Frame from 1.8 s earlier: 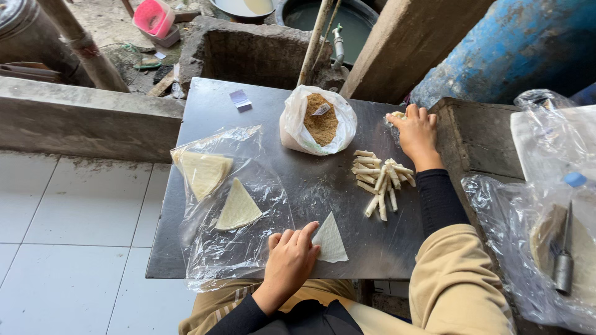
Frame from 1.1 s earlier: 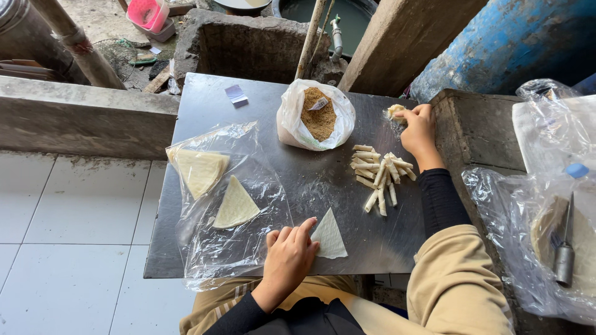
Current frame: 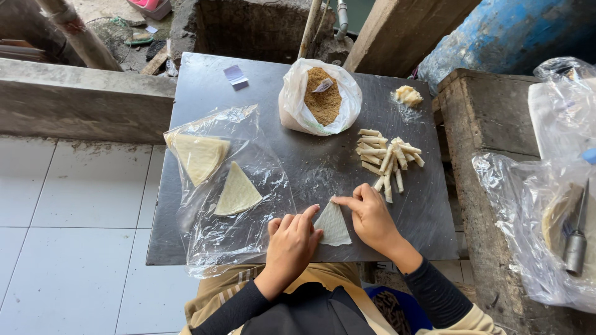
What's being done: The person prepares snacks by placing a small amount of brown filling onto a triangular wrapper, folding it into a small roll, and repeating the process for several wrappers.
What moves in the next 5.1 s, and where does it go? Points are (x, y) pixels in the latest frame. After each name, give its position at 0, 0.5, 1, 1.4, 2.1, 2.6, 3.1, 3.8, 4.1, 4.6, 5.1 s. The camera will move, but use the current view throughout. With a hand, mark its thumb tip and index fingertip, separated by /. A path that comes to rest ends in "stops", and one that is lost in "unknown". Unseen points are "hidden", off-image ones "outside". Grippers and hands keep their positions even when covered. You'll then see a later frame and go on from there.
small folded paper scoop: (322, 87) (322, 87) (322, 87) (322, 95) (323, 103) (345, 132) (325, 220) (352, 169) (325, 83) (308, 82) (308, 82)
left hand: (320, 232)/(316, 207) (320, 234)/(316, 209) (318, 234)/(314, 210) (318, 235)/(315, 211) (318, 238)/(314, 215) (302, 239)/(302, 216) (310, 231)/(307, 205) (315, 226)/(318, 205) (321, 231)/(324, 208) (324, 228)/(327, 205) (326, 227)/(328, 204)
right hand: (353, 206)/(334, 199) (354, 208)/(333, 197) (365, 144)/(359, 132) (331, 88)/(325, 87) (326, 98)/(322, 98) (354, 131)/(348, 125) (333, 223)/(328, 215) (363, 170)/(355, 165) (338, 97)/(329, 78) (351, 220)/(354, 212) (341, 227)/(344, 224)

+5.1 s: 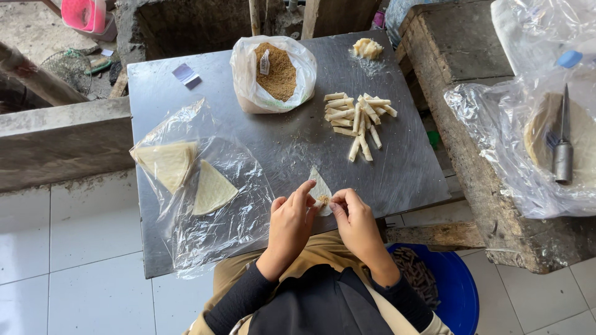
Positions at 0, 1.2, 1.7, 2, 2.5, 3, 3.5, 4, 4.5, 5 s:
thin triangular wrapper: (319, 193) (312, 186) (313, 186) (310, 184) (309, 184) (310, 181) (309, 180) (305, 174) (302, 171) hidden
left hand: (317, 205)/(313, 182) (313, 203)/(317, 186) (310, 192)/(310, 172) (309, 196)/(314, 180) (310, 194)/(307, 175) (307, 187)/(306, 171) (305, 184)/(307, 172) (301, 167)/(288, 145) (235, 201)/(215, 179) (226, 193)/(219, 183)
right hand: (332, 202)/(334, 198) (322, 207)/(320, 199) (321, 196)/(328, 189) (319, 194)/(321, 189) (318, 195)/(321, 189) (317, 191)/(321, 183) (316, 184)/(318, 180) (306, 162)/(316, 154) (312, 170)/(315, 162) (382, 134)/(386, 131)

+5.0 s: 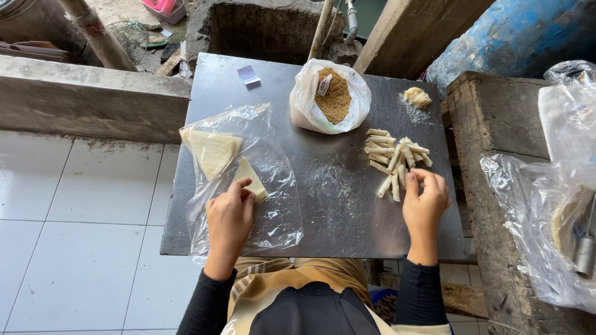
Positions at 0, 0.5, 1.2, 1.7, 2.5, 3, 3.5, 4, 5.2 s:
small folded paper scoop: (324, 86) (324, 86) (324, 86) (324, 86) (324, 86) (324, 86) (316, 90) (321, 90) (346, 118)
pale triangular wrapper: (249, 181) (249, 181) (249, 193) (329, 205) (324, 205) stops
left hand: (252, 194)/(249, 183) (238, 194)/(212, 174) (234, 199)/(220, 173) (322, 197)/(319, 176) (310, 211)/(306, 189) (305, 218)/(301, 195) (305, 219)/(304, 200) (305, 218)/(305, 200) (303, 217)/(302, 197)
right hand: (408, 175)/(413, 172) (431, 122)/(424, 104) (424, 121)/(412, 113) (419, 142)/(418, 128) (337, 189)/(326, 176) (348, 94)/(346, 76) (321, 87)/(319, 69) (326, 87)/(322, 72) (357, 119)/(361, 98)

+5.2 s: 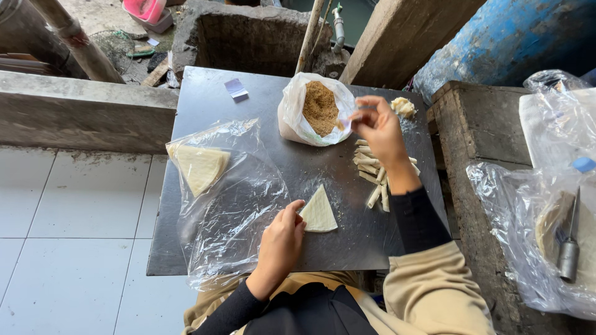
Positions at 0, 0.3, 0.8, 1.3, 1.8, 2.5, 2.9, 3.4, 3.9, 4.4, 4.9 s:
small folded paper scoop: (342, 124) (325, 203) (331, 185) (321, 113) stops
pale triangular wrapper: (319, 212) (319, 212) (319, 212) (319, 212) (319, 212) (319, 212) (324, 206) (324, 200) stops
left hand: (301, 222)/(300, 202) (302, 221)/(297, 200) (305, 216)/(299, 195) (309, 219)/(310, 200) (304, 224)/(316, 201) (311, 220)/(317, 201) (312, 219)/(318, 196) (312, 220)/(321, 196) (314, 211)/(317, 190) (314, 204)/(310, 174) (315, 205)/(316, 186)
right hand: (353, 124)/(356, 103) (335, 198)/(331, 180) (342, 180)/(340, 172) (341, 119)/(338, 93) (341, 222)/(338, 202) (343, 223)/(337, 203) (335, 215)/(331, 195) (325, 214)/(329, 191) (323, 217)/(329, 187) (320, 206)/(329, 179) (325, 207)/(332, 185)

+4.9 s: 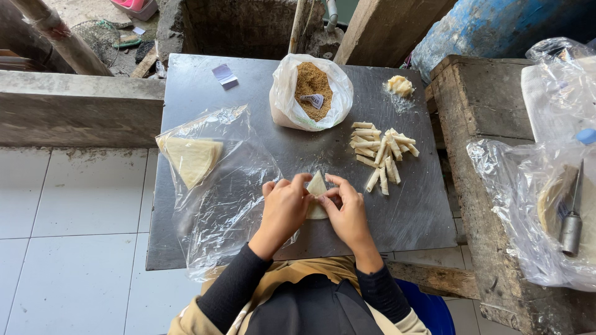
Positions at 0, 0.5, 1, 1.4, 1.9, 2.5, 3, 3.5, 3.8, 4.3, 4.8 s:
pale triangular wrapper: (317, 187) (319, 190) (316, 192) (314, 195) (313, 194) (311, 189) (345, 160) stops
left hand: (310, 196)/(310, 177) (307, 198)/(315, 179) (308, 205)/(312, 187) (311, 205)/(304, 185) (309, 207)/(302, 188) (308, 212)/(288, 177) (305, 214)/(289, 179) (303, 215)/(288, 179) (306, 216)/(288, 181) (294, 233)/(286, 197) (305, 220)/(302, 199)
right hand: (320, 198)/(327, 176) (323, 202)/(323, 179) (320, 203)/(322, 177) (317, 204)/(324, 177) (317, 206)/(323, 180) (317, 178)/(326, 154) (341, 188)/(324, 178) (338, 189)/(316, 180) (339, 172)/(322, 163) (310, 99)/(298, 76) (330, 96)/(315, 78)

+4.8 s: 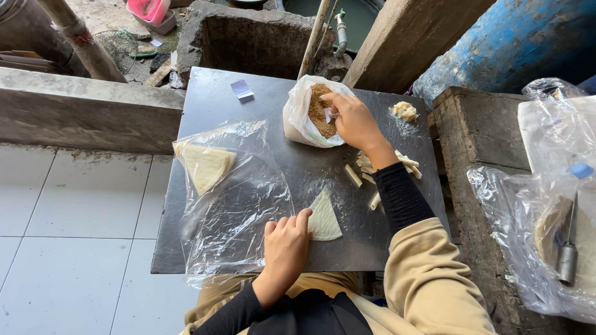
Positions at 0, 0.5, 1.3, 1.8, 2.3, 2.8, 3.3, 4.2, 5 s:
small folded paper scoop: (330, 114) (325, 111) (348, 174) (320, 219) (342, 177) (326, 114) (314, 109) stops
left hand: (310, 231)/(308, 210) (309, 229)/(309, 208) (305, 228)/(299, 203) (306, 225)/(300, 200) (312, 224)/(306, 203) (311, 229)/(309, 205) (315, 225)/(311, 201) stops
right hand: (339, 112)/(325, 96) (326, 109)/(322, 92) (354, 172)/(358, 153) (331, 220)/(317, 209) (353, 174)/(354, 158) (337, 107)/(333, 86) (340, 226)/(345, 206) (336, 230)/(346, 207) (333, 227)/(341, 206)

